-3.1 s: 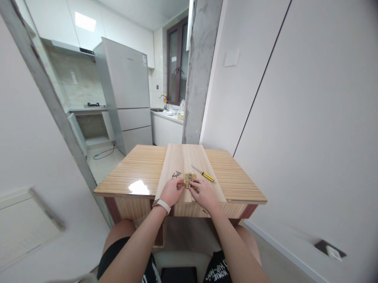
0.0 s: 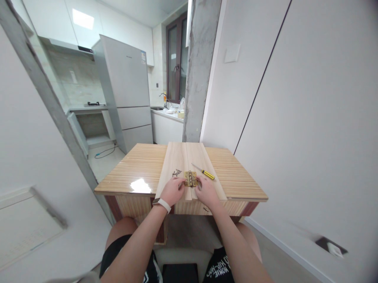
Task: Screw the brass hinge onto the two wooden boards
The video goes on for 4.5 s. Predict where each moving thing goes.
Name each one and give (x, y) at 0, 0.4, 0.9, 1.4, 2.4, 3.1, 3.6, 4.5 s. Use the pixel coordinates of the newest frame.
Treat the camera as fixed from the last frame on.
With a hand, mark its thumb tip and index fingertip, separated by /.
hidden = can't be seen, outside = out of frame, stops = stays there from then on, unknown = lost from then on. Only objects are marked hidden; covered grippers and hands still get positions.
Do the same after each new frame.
left hand: (183, 185)/(187, 181) (180, 181)/(182, 176) (178, 177)/(175, 177) (176, 176)/(176, 178) (184, 181)/(185, 182) (182, 178)/(183, 180) (179, 177)/(181, 179) (181, 173)/(182, 173)

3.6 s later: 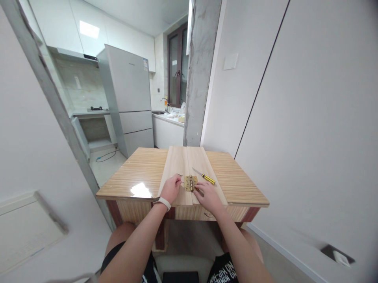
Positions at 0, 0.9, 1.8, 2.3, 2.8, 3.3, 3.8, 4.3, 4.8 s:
yellow and black screwdriver: (205, 177) (205, 177) (205, 177) (205, 177) (205, 177) (205, 177) (205, 176) (206, 172) (196, 164)
small metal screw: (181, 182) (182, 178) (189, 175) stops
left hand: (180, 181)/(182, 183) (181, 177)/(183, 177) (187, 175)/(189, 175) stops
right hand: (196, 191)/(194, 188) (198, 190)/(196, 187) (199, 190)/(197, 188) (199, 190)/(197, 187) (199, 190)/(197, 187) (200, 190)/(197, 187) (205, 184)/(203, 181) (213, 175)/(210, 174) (202, 160)/(197, 160)

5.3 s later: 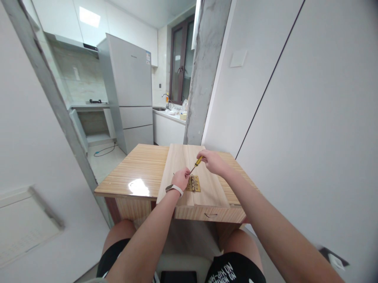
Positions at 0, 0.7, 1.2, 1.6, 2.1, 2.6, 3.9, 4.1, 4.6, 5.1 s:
left hand: (189, 176)/(191, 174) (189, 176)/(191, 175) (190, 175)/(190, 176) (190, 175)/(191, 175) (195, 162)/(194, 150) (195, 160)/(198, 150) (199, 161)/(201, 154) stops
right hand: (203, 159)/(197, 160) (190, 155)/(191, 154) (190, 155)/(187, 154) (186, 155)/(191, 154) (190, 154)/(194, 154) (201, 175)/(203, 173) (200, 181)/(202, 181) stops

